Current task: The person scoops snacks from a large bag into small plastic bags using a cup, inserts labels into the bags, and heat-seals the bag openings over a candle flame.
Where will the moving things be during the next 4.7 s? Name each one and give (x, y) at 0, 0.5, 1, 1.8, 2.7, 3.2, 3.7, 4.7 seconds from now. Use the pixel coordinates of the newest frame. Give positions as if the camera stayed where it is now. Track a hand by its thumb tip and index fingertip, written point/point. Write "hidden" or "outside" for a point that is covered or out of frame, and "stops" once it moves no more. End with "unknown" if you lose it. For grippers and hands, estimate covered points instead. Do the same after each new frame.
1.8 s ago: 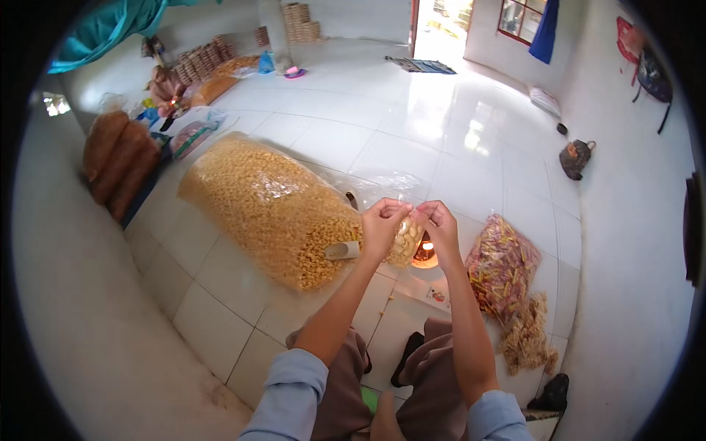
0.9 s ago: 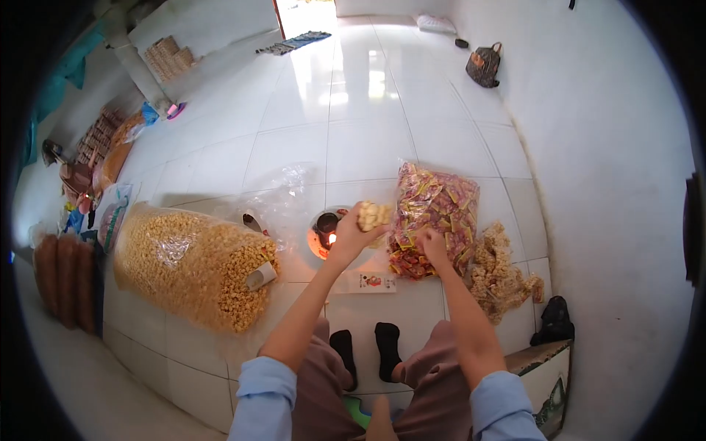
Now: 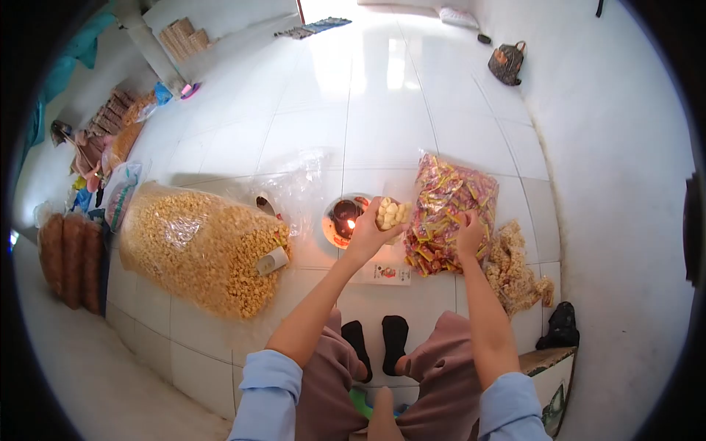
small clear bag of snacks: (389, 214) (349, 242) (344, 240) (347, 243) (355, 247) (353, 243) (353, 243) (262, 283)
red and yellow sachet: (461, 219) (379, 223) (348, 230) (354, 229) (363, 222) (355, 219) (352, 217) hidden
left hand: (405, 227)/(392, 205) (364, 255)/(352, 224) (360, 253)/(345, 223) (367, 252)/(356, 225) (368, 254)/(368, 232) (359, 236)/(358, 221) (342, 212)/(346, 214) (257, 282)/(256, 266)
right hand: (459, 215)/(463, 217) (397, 216)/(396, 206) (354, 226)/(360, 221) (363, 232)/(360, 222) (367, 223)/(366, 217) (358, 228)/(362, 214) (357, 221)/(362, 210) (251, 260)/(258, 255)

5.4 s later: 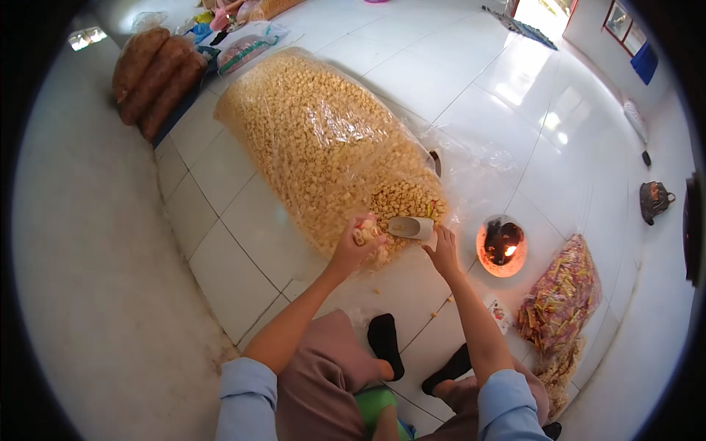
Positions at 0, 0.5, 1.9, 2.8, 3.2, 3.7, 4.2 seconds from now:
small clear bag of snacks: (367, 235) (361, 232) (388, 222) (562, 350) (537, 322) (542, 318) (555, 323)
white scoop cup: (410, 228) (409, 227) (400, 220) (421, 265) stops
left hand: (382, 236)/(375, 219) (375, 232)/(364, 221) (402, 232)/(385, 205) (602, 297)/(596, 285) (550, 280)/(548, 270) (555, 271)/(552, 263) (571, 283)/(564, 271)
right hand: (424, 246)/(434, 230) (425, 234)/(423, 212) (411, 217)/(416, 194) (604, 324)/(606, 304) (568, 298)/(565, 293) (579, 293)/(578, 288) (590, 295)/(591, 290)

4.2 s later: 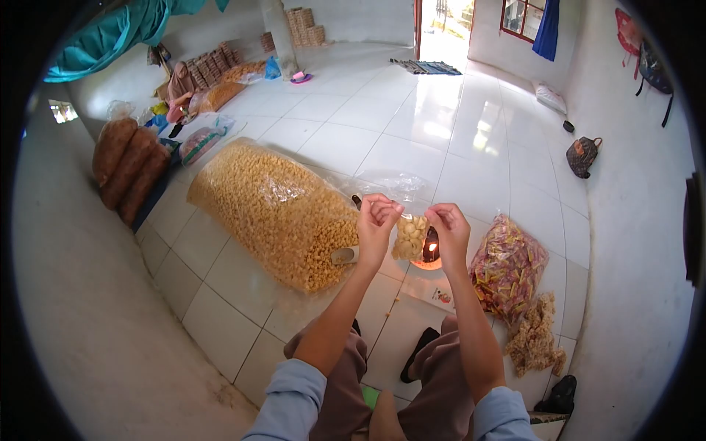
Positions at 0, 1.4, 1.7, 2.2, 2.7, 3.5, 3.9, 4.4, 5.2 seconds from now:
red and yellow sachet: hidden hidden (394, 225) (402, 235) (405, 234) (416, 232) (412, 234) (403, 230) (414, 243)
left hand: (399, 207)/(390, 203) (400, 220)/(397, 219) (409, 219)/(397, 211) (396, 209)/(397, 207) (396, 207)/(396, 204) (405, 211)/(396, 193) (398, 206)/(389, 205) (395, 209)/(395, 206) (415, 225)/(411, 217)
right hand: (429, 212)/(431, 210) (400, 233)/(411, 219) (408, 223)/(415, 218) (415, 219)/(418, 212) (425, 214)/(427, 212) (432, 211)/(434, 209) (435, 209)/(437, 208) (430, 216)/(429, 207) (431, 223)/(432, 219)

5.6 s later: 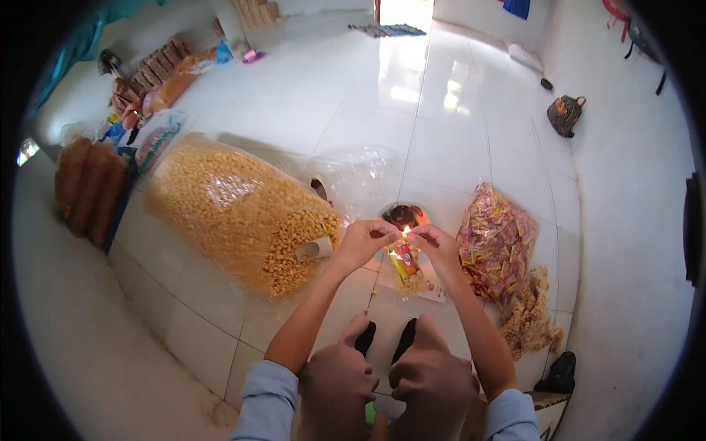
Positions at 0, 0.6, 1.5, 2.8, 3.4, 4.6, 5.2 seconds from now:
small clear bag of snacks: (406, 266) (408, 271) (409, 262) (414, 252) (405, 261) (404, 263) (406, 257)
red and yellow sachet: (403, 261) (404, 268) (406, 259) (411, 248) (405, 263) (403, 262) (405, 254)
left hand: (397, 236)/(397, 234) (397, 254)/(397, 257) (393, 248)/(393, 250) (395, 240)/(397, 243) (397, 255)/(395, 255) (396, 245)/(397, 245) (392, 242)/(394, 243)
right hand: (412, 237)/(410, 233) (412, 251)/(411, 253) (410, 243)/(410, 245) (416, 232)/(415, 234) (416, 247)/(417, 247) (414, 245)/(413, 245) (415, 238)/(413, 239)

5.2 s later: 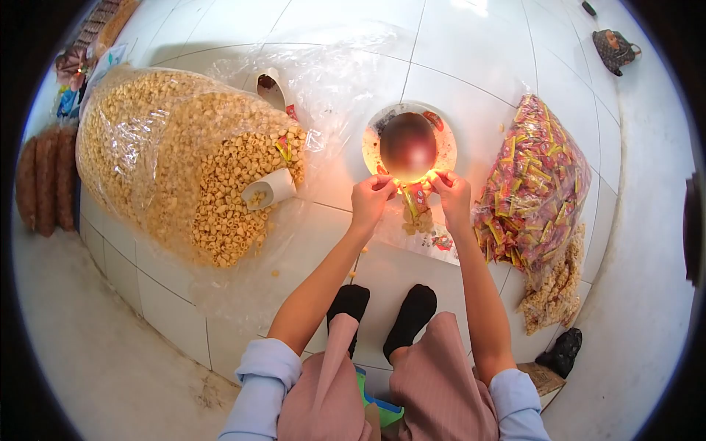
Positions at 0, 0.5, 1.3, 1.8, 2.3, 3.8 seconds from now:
small clear bag of snacks: (416, 206) (418, 202) (428, 199) (418, 209) (451, 341) (621, 381)
red and yellow sachet: (415, 201) (416, 194) (427, 189) (417, 201) (446, 344) hidden
left hand: (393, 180)/(396, 180) (396, 173)/(397, 176) (410, 172)/(409, 173) (402, 183)/(400, 181) (405, 321)/(382, 291) (640, 378)/(637, 338)
right hand: (432, 175)/(429, 173) (431, 167)/(429, 165) (449, 168)/(445, 167) (441, 180)/(440, 179) (487, 326)/(495, 320) (613, 401)/(620, 368)

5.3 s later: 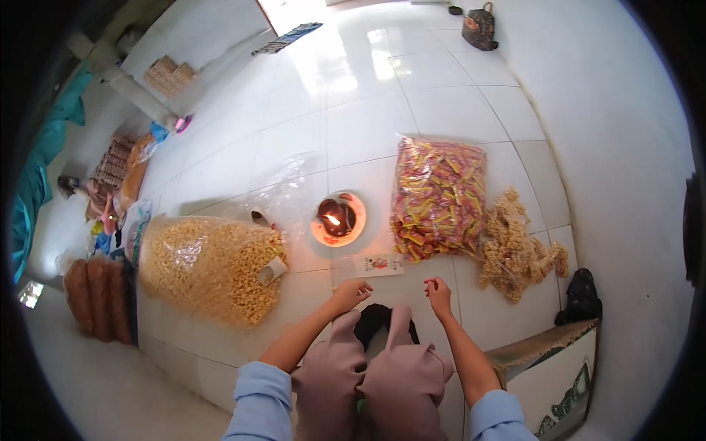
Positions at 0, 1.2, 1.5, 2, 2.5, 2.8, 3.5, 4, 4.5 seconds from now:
empty clear plastic bag: hidden (351, 266) (352, 265) (349, 266) (338, 264) (313, 236) (299, 215) (293, 224) (298, 221)
left hand: (369, 294)/(370, 290) (338, 268)/(331, 267) (336, 265)/(330, 267) (330, 267)/(328, 265) (302, 263)/(312, 259) (272, 240)/(288, 232) (265, 223)/(259, 216) (267, 221)/(264, 218) (272, 223)/(270, 219)
right hand: (431, 281)/(426, 282) (367, 272)/(368, 252) (368, 272)/(369, 252) (367, 271)/(368, 251) (354, 267)/(364, 247) (334, 222)/(336, 211) (339, 202)/(347, 190) (340, 211)/(348, 196) (345, 217)/(344, 210)

